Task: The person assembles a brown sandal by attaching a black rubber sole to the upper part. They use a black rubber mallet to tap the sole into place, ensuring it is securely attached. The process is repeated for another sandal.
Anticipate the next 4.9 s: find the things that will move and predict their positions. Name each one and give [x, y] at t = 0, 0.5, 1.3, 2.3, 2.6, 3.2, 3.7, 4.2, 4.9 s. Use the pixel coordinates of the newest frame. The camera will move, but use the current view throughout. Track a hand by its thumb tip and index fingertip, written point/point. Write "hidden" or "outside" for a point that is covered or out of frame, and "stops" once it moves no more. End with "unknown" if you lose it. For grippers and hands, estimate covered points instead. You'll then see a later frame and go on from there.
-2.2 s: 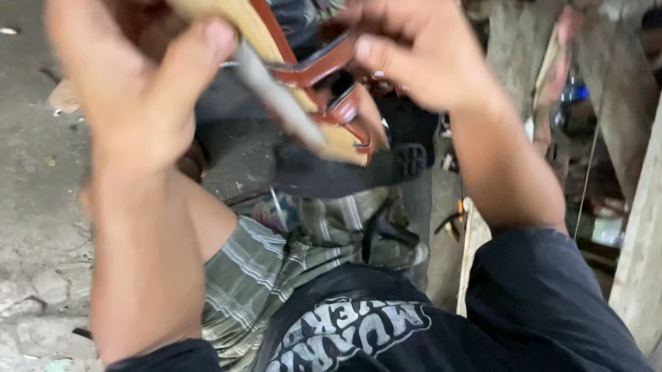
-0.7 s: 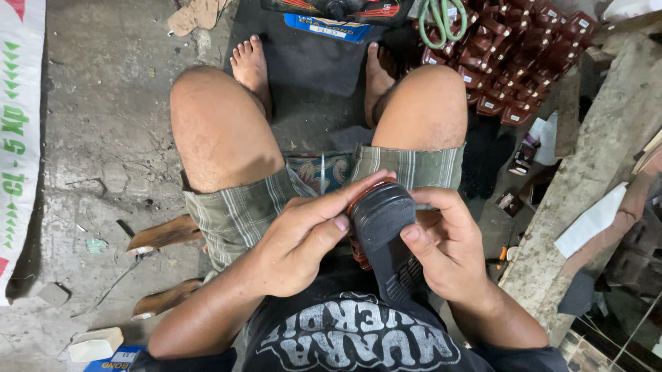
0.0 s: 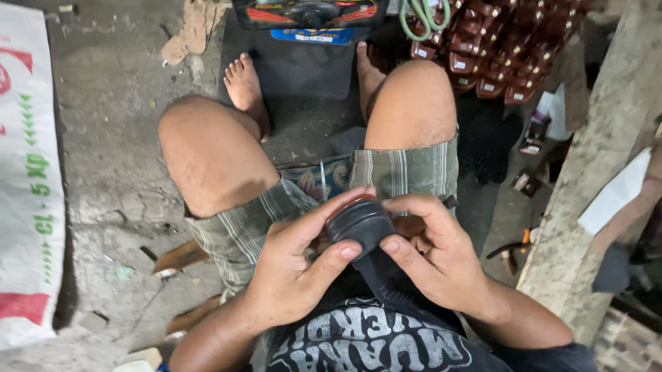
brown strappy sandal: [350, 212] [336, 215] [374, 179] [350, 192] [347, 215] [366, 214] [367, 191] [355, 177] [327, 195]
black rubber sole: [381, 258] [371, 253] [385, 208] [351, 223] [344, 234] [367, 234] [388, 222] [350, 205] [347, 177]
left hand: [358, 247]/[361, 190] [356, 235]/[347, 188] [370, 260]/[344, 211] [345, 223]/[332, 210] [347, 251]/[338, 192] [352, 238]/[349, 206] [335, 205]/[336, 187] [273, 170]/[271, 159] [392, 196]/[400, 172]
right hand: [391, 245]/[391, 207] [379, 258]/[382, 215] [426, 184]/[421, 162] [383, 191]/[395, 171] [388, 220]/[393, 212] [384, 226]/[391, 210] [398, 204]/[400, 193] [423, 259]/[428, 188] [400, 194]/[411, 166]

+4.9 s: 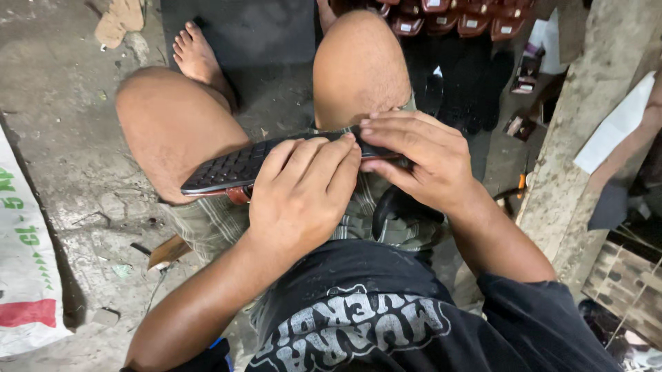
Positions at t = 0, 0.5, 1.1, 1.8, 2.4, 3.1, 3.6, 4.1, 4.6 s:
brown strappy sandal: [279, 181] [312, 159] [327, 154] [362, 186] [404, 214] [364, 201] [332, 195] [310, 170] [343, 146]
black rubber sole: [290, 160] [314, 146] [328, 138] [363, 156] [407, 190] [343, 185] [330, 171] [307, 155] [335, 122]
left hand: [351, 172]/[354, 145] [360, 164]/[350, 153] [358, 157]/[338, 140] [368, 204]/[395, 179] [394, 304]/[380, 254] [323, 257]/[282, 217] [337, 218]/[295, 201] [210, 225]/[238, 164] [304, 218]/[282, 196]
right hand: [364, 167]/[371, 134] [387, 167]/[387, 135] [414, 198]/[430, 175] [416, 241]/[426, 185] [417, 300]/[411, 251] [360, 214]/[356, 160] [343, 202]/[342, 182] [349, 206]/[357, 172] [332, 200]/[336, 151]

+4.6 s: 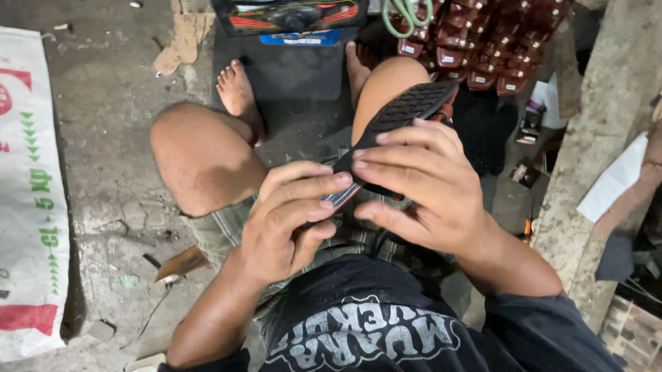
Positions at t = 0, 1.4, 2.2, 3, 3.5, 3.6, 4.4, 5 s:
brown strappy sandal: [378, 165] [323, 175] [345, 204] [296, 221] [313, 217] stops
black rubber sole: [372, 145] hidden hidden [313, 222] [326, 216] stops
black mallet: [419, 249] [419, 249] [419, 249] [419, 232] [408, 263] [403, 266] [392, 242] [389, 230]
left hand: [338, 225]/[323, 202] [315, 185]/[317, 162] [313, 173]/[323, 155] [307, 219]/[280, 163] [334, 270]/[307, 166] [333, 273]/[305, 170] [338, 263]/[315, 172] [331, 242]/[312, 168]
right hand: [362, 212]/[370, 170] [341, 221]/[337, 190] [369, 236]/[361, 210] [413, 241]/[396, 220] [374, 270]/[370, 259] [366, 271]/[364, 262] [359, 261]/[353, 252] [352, 246]/[347, 236]

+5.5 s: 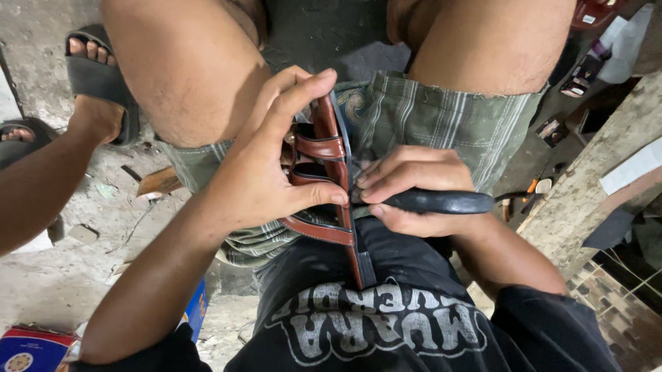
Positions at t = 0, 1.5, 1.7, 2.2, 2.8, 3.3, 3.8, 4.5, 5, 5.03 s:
brown strappy sandal: [329, 181] [366, 175] [372, 178] [368, 184] [385, 148] [378, 196] [365, 205] [357, 198] [379, 201] [383, 196]
black rubber sole: [350, 181] [391, 174] [401, 177] [396, 187] [419, 151] [404, 202] [390, 219] [379, 221] [403, 212] [404, 206]
black mallet: [422, 202] [489, 216] [512, 214] [518, 214] [562, 236] [501, 260] [488, 258] [477, 259] stops
left hand: [346, 206]/[327, 80] [385, 201]/[393, 113] [388, 195]/[400, 125] [389, 188]/[400, 149] [424, 207]/[472, 23] [390, 255]/[432, 170] [389, 260]/[425, 222] [391, 277]/[426, 210] [405, 248]/[425, 191] [404, 235]/[420, 177]
right hand: [375, 207]/[372, 195] [418, 207]/[423, 194] [430, 207]/[436, 192] [434, 206]/[440, 194] [457, 208]/[463, 191] [431, 255]/[436, 246] [425, 262]/[429, 253] [427, 272]/[427, 262] [414, 246]/[433, 221] [417, 240]/[438, 216]

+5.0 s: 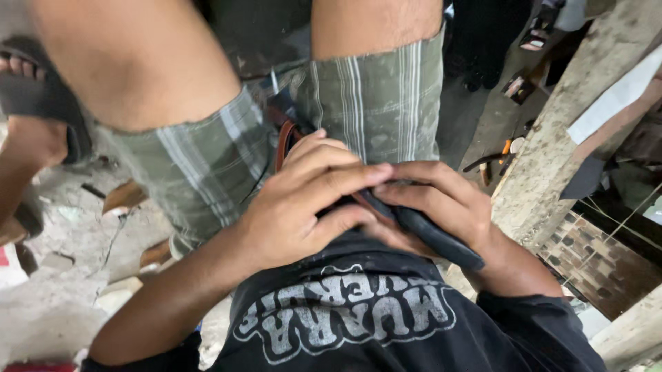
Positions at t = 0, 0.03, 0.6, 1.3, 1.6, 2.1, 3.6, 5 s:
brown strappy sandal: [331, 181] [333, 174] [312, 151] [318, 157] [324, 154] [327, 162] [345, 194] [360, 205]
black rubber sole: [357, 188] [356, 182] [326, 141] [331, 143] [339, 140] [342, 148] [367, 179] [388, 189]
black mallet: [426, 229] [428, 227] [421, 220] [428, 229] [425, 220] [424, 221] [437, 213] [469, 219]
left hand: [364, 224]/[371, 163] [361, 211]/[363, 149] [337, 230]/[322, 105] [343, 248]/[336, 137] [354, 247]/[353, 128] [346, 242]/[362, 161] [349, 214]/[356, 114] [357, 229]/[380, 146]
right hand: [374, 221]/[389, 193] [377, 214]/[393, 187] [380, 235]/[381, 216] [384, 241]/[387, 230] [377, 237]/[379, 227] [378, 232]/[384, 222] [391, 231]/[395, 219] [413, 239]/[417, 228]

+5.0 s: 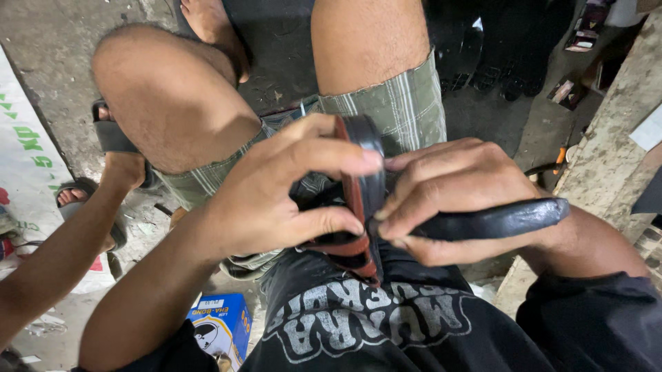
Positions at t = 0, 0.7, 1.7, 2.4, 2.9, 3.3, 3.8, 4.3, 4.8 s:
brown strappy sandal: [346, 212] [301, 166] [371, 118] [388, 87] [546, 30] outside outside outside hidden
black mallet: [471, 222] [409, 200] [428, 190] stops
left hand: [351, 234]/[357, 157] [233, 90]/[346, 135] [346, 125]/[351, 90] [310, 87]/[340, 53] [407, 156]/[417, 79] [312, 23]/outside [318, 5]/outside outside outside
right hand: [405, 243]/[404, 232] [423, 184]/[418, 148] [429, 123]/[434, 125] [503, 86]/[501, 64] [547, 68]/[562, 44] outside outside outside outside

